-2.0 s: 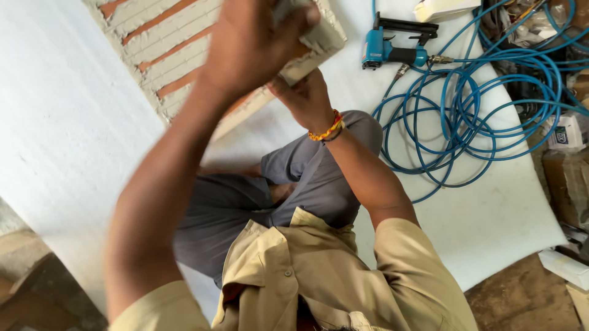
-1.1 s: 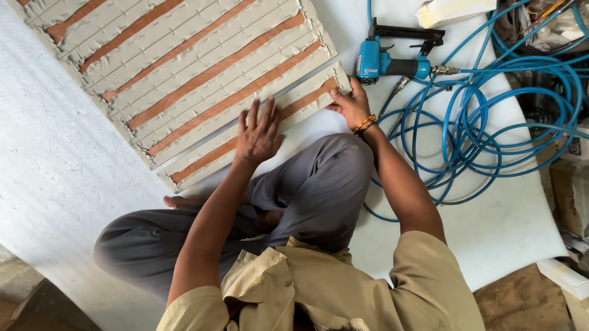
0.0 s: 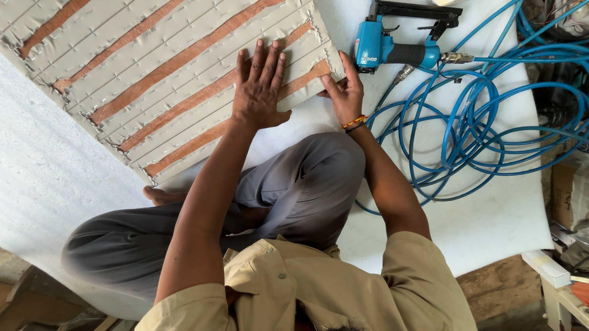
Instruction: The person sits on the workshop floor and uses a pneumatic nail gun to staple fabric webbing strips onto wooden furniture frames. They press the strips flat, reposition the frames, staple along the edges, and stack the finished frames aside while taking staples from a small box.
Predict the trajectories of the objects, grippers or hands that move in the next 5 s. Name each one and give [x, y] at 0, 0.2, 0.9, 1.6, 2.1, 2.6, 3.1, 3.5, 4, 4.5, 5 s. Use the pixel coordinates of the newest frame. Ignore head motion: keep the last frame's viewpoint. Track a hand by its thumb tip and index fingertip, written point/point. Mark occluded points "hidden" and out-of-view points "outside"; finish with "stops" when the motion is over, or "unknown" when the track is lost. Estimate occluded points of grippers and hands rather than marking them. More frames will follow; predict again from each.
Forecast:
fabric-wrapped wooden slat: [239, 120] [239, 120] [237, 119] [236, 121] [236, 122] [227, 135] stops
blue pneumatic staple gun: [398, 43] [398, 43] [398, 43] [398, 43] [398, 43] [398, 43] [407, 27] [384, 40] [385, 35] [379, 36] [390, 36]
left hand: [290, 111]/[281, 52] [289, 112]/[281, 52] [291, 109]/[283, 51] [295, 109]/[289, 49] [295, 106]/[296, 49] [297, 106]/[297, 49] [301, 108]/[298, 50] [304, 110]/[302, 53] stops
right hand: [324, 76]/[339, 51] [325, 76]/[340, 51] [324, 78]/[340, 49] [340, 40]/[342, 41] [324, 38]/[343, 38] [373, 29]/[389, 22] [411, 54]/[418, 33] [385, 52]/[376, 30] [391, 44]/[384, 26] [384, 45]/[375, 26] [394, 47]/[388, 28]

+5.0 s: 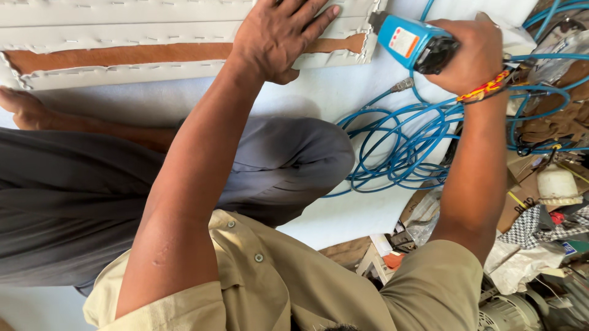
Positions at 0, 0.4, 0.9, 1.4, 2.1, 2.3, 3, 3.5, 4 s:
blue pneumatic staple gun: [423, 46] [395, 44] [421, 37] [380, 57] outside [110, 218] [135, 45] [239, 50] outside
left hand: [296, 71]/[337, 3] [293, 70]/[337, 3] [294, 67]/[334, 1] [300, 68]/outside [172, 115]/[178, 83] [65, 193]/[133, 125] [37, 194]/[116, 145] [123, 192]/[156, 113] [140, 125]/[128, 118]
right hand: [418, 58]/[427, 37] [398, 58]/[403, 32] [418, 46]/[432, 16] [385, 40]/[417, 15] [233, 286]/[228, 278] outside/[199, 286] [228, 116]/[158, 50] [339, 124]/[280, 102] [314, 64]/[288, 6]

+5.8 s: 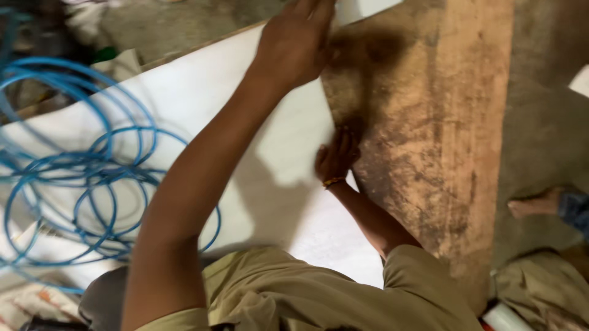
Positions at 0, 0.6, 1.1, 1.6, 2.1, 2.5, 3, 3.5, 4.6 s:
small taped white staple box: [361, 9] [368, 36] [242, 202] outside outside outside outside outside outside
left hand: [328, 50]/[327, 1] [371, 54]/[357, 18] [260, 207]/[231, 177] outside outside outside outside outside outside
right hand: [322, 140]/[341, 121] [320, 142]/[341, 121] [324, 137]/[341, 126] [305, 147]/[322, 140] [183, 242]/[189, 230] outside outside outside outside

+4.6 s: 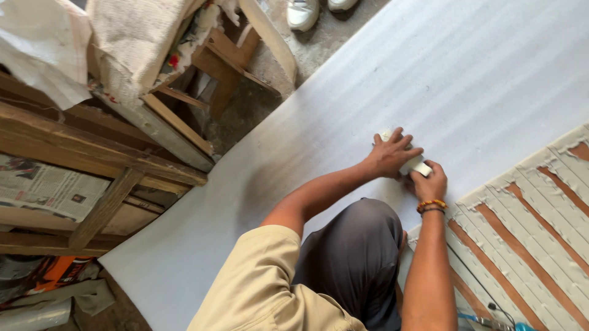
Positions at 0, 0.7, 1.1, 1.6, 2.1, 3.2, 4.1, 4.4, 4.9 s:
small taped white staple box: [405, 156] [408, 160] [406, 159] [421, 162] [406, 153] [410, 158] [406, 156] [409, 158] [410, 168]
strip of metal staples: hidden hidden hidden hidden hidden hidden hidden [416, 161] [557, 291]
left hand: [399, 182]/[425, 149] [396, 189]/[415, 154] [391, 182]/[410, 152] [397, 170]/[406, 138] [392, 167]/[399, 134] [401, 182]/[409, 141] [398, 180]/[408, 138] [399, 180]/[407, 142] [397, 185]/[410, 156]
right hand: [408, 164]/[422, 152] [412, 172]/[427, 158] [425, 181]/[437, 166] [424, 177]/[417, 163] [409, 167]/[408, 149] [412, 164]/[410, 155] [397, 164]/[403, 156] [416, 168]/[422, 162] outside

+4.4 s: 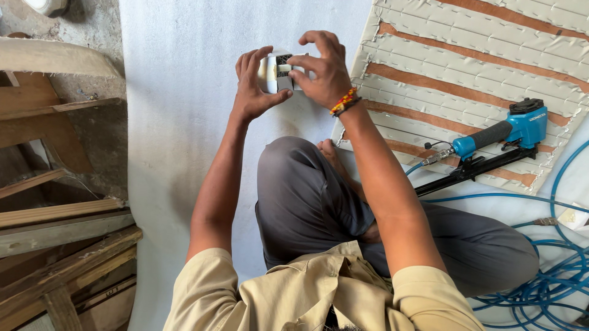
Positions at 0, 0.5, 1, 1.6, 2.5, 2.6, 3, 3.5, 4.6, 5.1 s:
blue pneumatic staple gun: [497, 140] [497, 140] [497, 140] [474, 128] [484, 130] [492, 133] [522, 115] [492, 105] hidden hidden
small taped white staple box: [276, 73] [289, 76] [291, 82] stops
strip of metal staples: [287, 68] [460, 102] [547, 183] [514, 163] [506, 139] [491, 118] hidden hidden hidden hidden
left hand: [292, 95]/[271, 51] [300, 97]/[288, 61] [350, 102]/[348, 66] [420, 172]/[416, 157] [420, 166]/[405, 170] [424, 167]/[409, 175] [466, 174]/[459, 181] [402, 136]/[407, 122] [353, 92]/[330, 94] [337, 94]/[326, 101]
right hand: [293, 74]/[292, 65] [496, 110]/[505, 102] outside [559, 160]/[561, 158] [512, 135]/[532, 131] [528, 130]/[556, 121] [546, 112]/[505, 100] [524, 115]/[488, 103] unknown

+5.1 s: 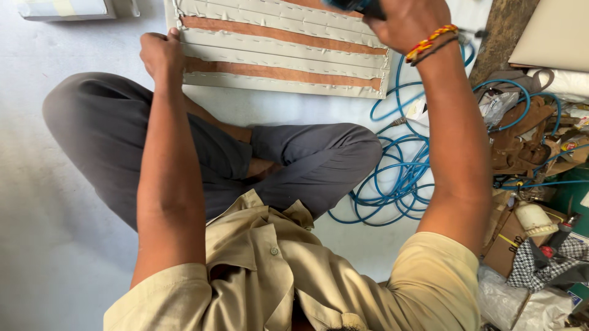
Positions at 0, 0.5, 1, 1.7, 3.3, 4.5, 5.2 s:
blue pneumatic staple gun: hidden [338, 34] [287, 43] [232, 34] [237, 30] [412, 102] [301, 68]
left hand: [174, 26]/[166, 40] [170, 26]/[167, 35] [178, 29]/[178, 32] [191, 26]/[192, 30] [184, 22]/[185, 19] unknown

